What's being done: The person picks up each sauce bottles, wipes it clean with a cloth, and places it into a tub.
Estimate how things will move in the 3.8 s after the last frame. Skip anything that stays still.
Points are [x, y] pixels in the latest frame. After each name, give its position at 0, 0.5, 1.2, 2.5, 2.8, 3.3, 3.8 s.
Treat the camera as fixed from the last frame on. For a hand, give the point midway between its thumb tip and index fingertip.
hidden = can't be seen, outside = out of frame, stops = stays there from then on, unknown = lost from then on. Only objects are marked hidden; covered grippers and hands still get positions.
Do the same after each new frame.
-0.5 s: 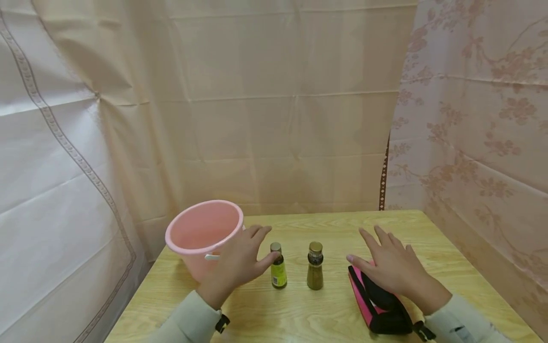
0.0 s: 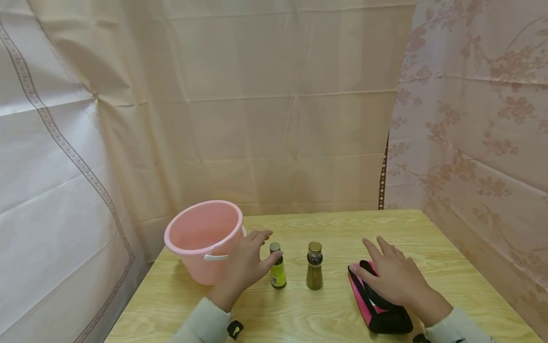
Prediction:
pink and black cloth: [376, 301] [376, 301] [376, 301] [369, 296] [368, 296] [363, 291] [352, 296]
left hand: [278, 243] [279, 246] [279, 248] [280, 252] [281, 254] [282, 256] [283, 259]
right hand: [357, 253] [359, 262] [358, 274] [357, 283] [360, 281] [359, 274] [346, 276]

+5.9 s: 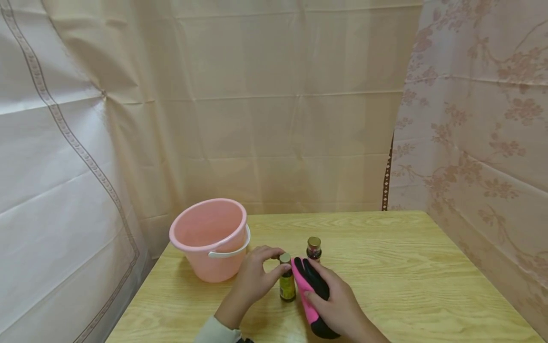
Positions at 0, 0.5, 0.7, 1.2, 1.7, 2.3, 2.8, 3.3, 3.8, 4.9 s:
right hand: [306, 273] [303, 277] [303, 280] [305, 289] [305, 289] [304, 276] [304, 276] [304, 280] [305, 287] [306, 277]

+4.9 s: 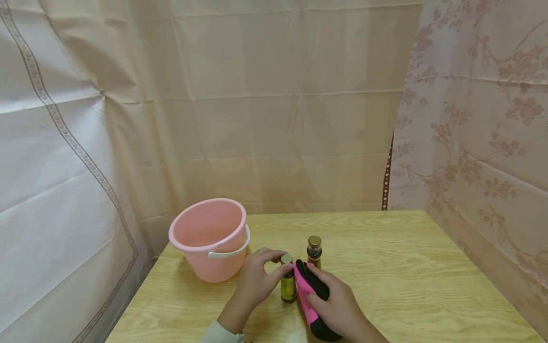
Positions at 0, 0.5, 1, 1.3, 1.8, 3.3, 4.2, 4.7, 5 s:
right hand: [306, 277] [304, 276] [304, 282] [306, 288] [307, 291] [304, 284] [304, 293] [306, 285] [307, 281]

